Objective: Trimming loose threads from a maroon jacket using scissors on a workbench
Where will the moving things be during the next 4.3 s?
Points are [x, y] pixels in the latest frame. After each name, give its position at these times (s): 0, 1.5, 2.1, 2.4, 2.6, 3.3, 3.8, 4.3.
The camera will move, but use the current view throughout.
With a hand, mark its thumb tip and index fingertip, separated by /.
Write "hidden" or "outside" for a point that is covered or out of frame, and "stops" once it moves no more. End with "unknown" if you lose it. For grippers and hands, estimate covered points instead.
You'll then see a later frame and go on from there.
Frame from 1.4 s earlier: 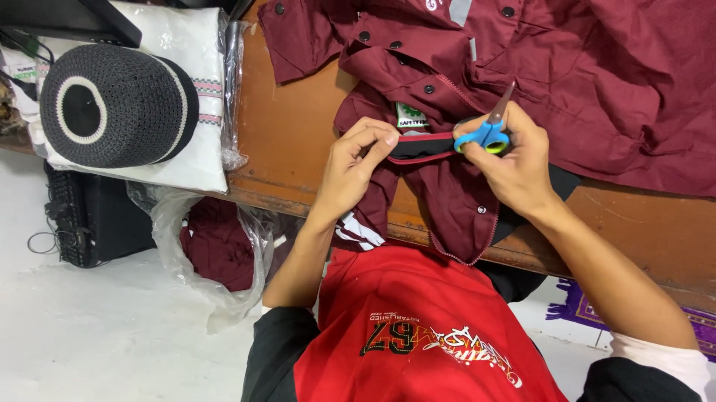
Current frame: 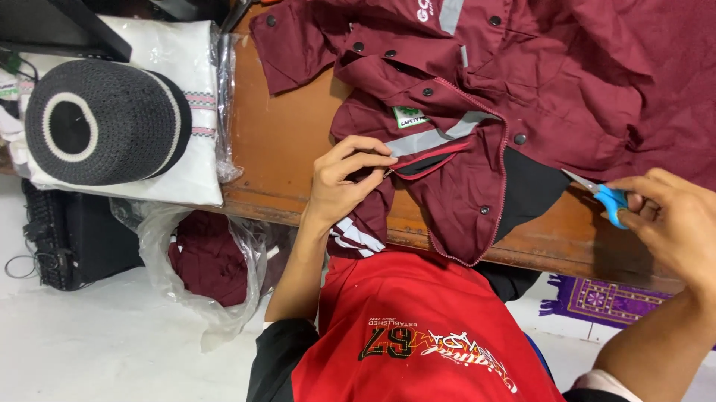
maroon jacket: [509, 95] [499, 90] [483, 101] [477, 92] [484, 83] [510, 85] [495, 102] [511, 63]
blue-handled scissors: [601, 195] [638, 207] stops
left hand: [381, 162]/[393, 161] [378, 148]/[380, 145] [350, 134]/[343, 111] [372, 171]/[330, 139] [356, 171]/[343, 179] [316, 103]/[322, 86] [329, 108]/[338, 92] [353, 131]/[338, 107]
right hand: [617, 213]/[604, 187] [489, 118]/[491, 123] [535, 118]/[549, 116] [565, 62]/[568, 60] [590, 31]/[589, 24] [579, 43]/[615, 17] [488, 87]/[496, 64] [463, 102]/[453, 106]

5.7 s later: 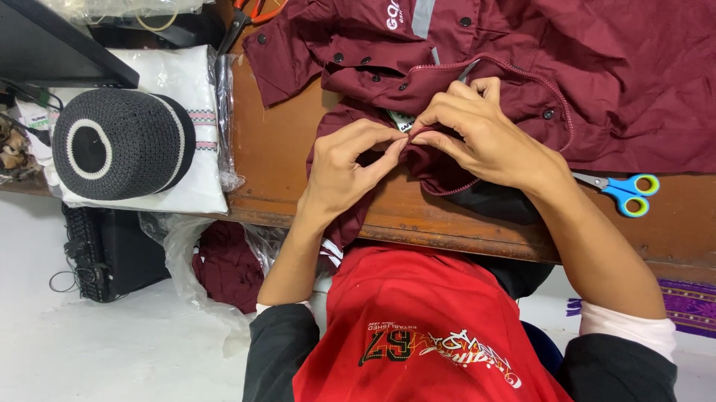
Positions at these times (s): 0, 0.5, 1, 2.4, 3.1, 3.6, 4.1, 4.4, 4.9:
maroon jacket: [475, 76] [477, 76] [484, 81] [476, 90] [473, 89] [474, 87] [467, 86] stops
blue-handled scissors: [621, 190] [621, 190] [615, 191] [574, 150] [459, 150] [458, 149] [495, 65] [489, 62] [501, 82]
left hand: [402, 140]/[406, 136] [402, 141]/[401, 138] [402, 142]/[402, 142] [398, 144]/[399, 144] [397, 145]/[397, 145] [395, 144]/[394, 145] [274, 5]/[275, 33] outside/[267, 2] outside
right hand: [417, 138]/[417, 131] [419, 139]/[415, 127] [641, 191]/[636, 178] [575, 170]/[591, 134] [488, 166]/[504, 145] [504, 140]/[506, 145] [523, 87]/[552, 54] [522, 74]/[535, 58] [521, 90]/[536, 74]

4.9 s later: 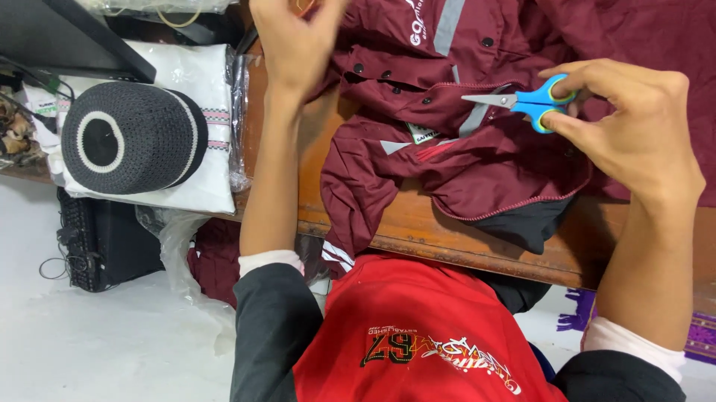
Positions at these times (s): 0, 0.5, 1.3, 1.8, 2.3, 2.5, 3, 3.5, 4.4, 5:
maroon jacket: [487, 100] [500, 99] [497, 100] [498, 99] [500, 99] [502, 98] [502, 99] [507, 97] stops
blue-handled scissors: [524, 103] [514, 148] [514, 149] [511, 149] [510, 150] [504, 152] [508, 148] [500, 151] [496, 157] [491, 158]
left hand: outside/[350, 7] [447, 153]/[450, 143] [440, 149]/[439, 144] [442, 154]/[449, 142] [439, 151]/[438, 147] [430, 147]/[437, 146] [443, 155]/[445, 147] [430, 145]/[437, 143] [431, 150]/[438, 147] [434, 140]/[437, 141]
right hand: [542, 111]/[558, 97] [541, 168]/[551, 140] [542, 170]/[556, 146] [539, 171]/[551, 143] [538, 170]/[550, 144] [532, 173]/[545, 148] [535, 170]/[548, 145] [527, 172]/[540, 147] [521, 181]/[537, 153] [515, 183]/[535, 164]

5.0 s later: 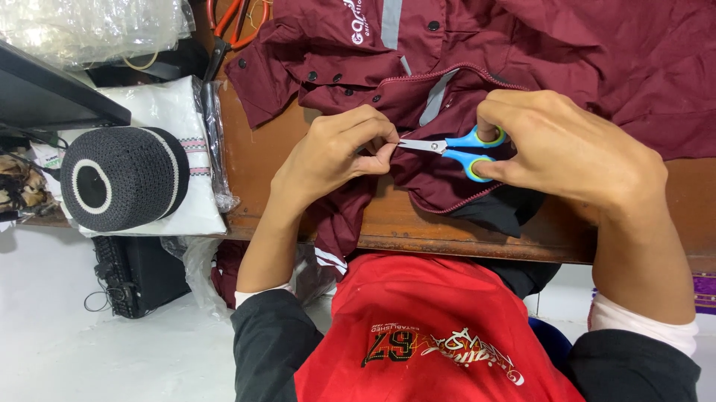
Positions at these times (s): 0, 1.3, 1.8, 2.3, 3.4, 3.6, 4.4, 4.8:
maroon jacket: [451, 84] [432, 91] [432, 91] [444, 94] [444, 80] [446, 76] [437, 76] [438, 78]
blue-handled scissors: [453, 147] [486, 109] [559, 49] [468, 60] [476, 45] [471, 54] stops
left hand: [389, 140]/[388, 141] outside [363, 75]/[356, 77] [385, 51]/[378, 60] [438, 122]/[428, 102] [431, 114]/[427, 99] [412, 119]/[385, 134] [410, 92]/[390, 67]
right hand: [481, 170]/[498, 148] [510, 130]/[530, 111] [580, 76]/[601, 55] [472, 92]/[501, 72] [460, 89]/[507, 70] [457, 96]/[503, 75] [456, 97]/[500, 75] [462, 95]/[500, 71]

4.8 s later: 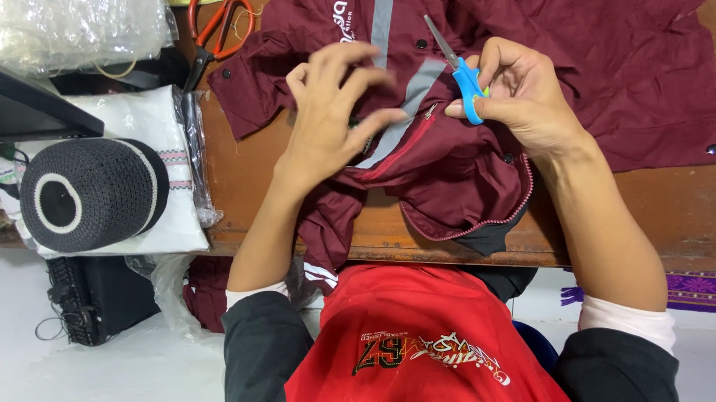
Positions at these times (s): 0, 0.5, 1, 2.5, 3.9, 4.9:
maroon jacket: [431, 95] [422, 101] [414, 102] [507, 110] [449, 121] [443, 124]
blue-handled scissors: [462, 75] [457, 88] [458, 76] outside outside outside
left hand: [404, 108]/[385, 84] [375, 85]/[374, 98] [382, 90]/[379, 83] [499, 115]/[507, 68] [459, 117]/[462, 128] [461, 121]/[472, 119]
right hand: [452, 112]/[488, 90] [446, 128]/[476, 100] [453, 106]/[483, 85] outside [564, 87]/[590, 109] [545, 124]/[539, 123]

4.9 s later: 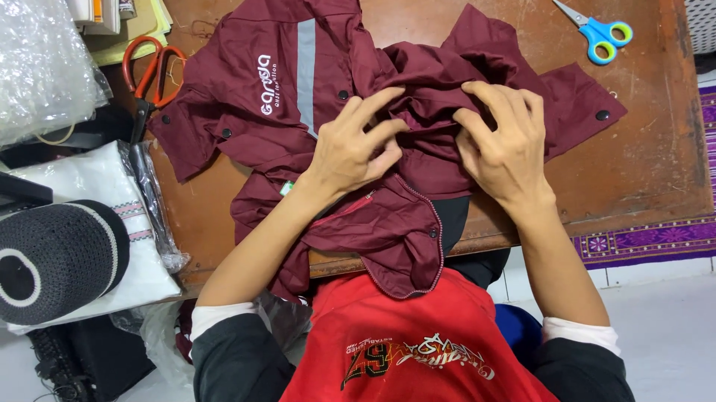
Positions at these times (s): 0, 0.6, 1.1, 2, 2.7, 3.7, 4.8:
left hand: [390, 129]/[400, 125] [398, 104]/[396, 99] [391, 109]/[401, 111] [399, 123]/[404, 122] [396, 137]/[404, 141] [406, 139]/[404, 138] [409, 128]/[410, 114]
right hand: [466, 117]/[460, 118] [455, 120]/[447, 101] [446, 118]/[447, 101] [469, 117]/[452, 126] [455, 132]/[449, 141] [456, 126]/[442, 118] [473, 133]/[491, 119]

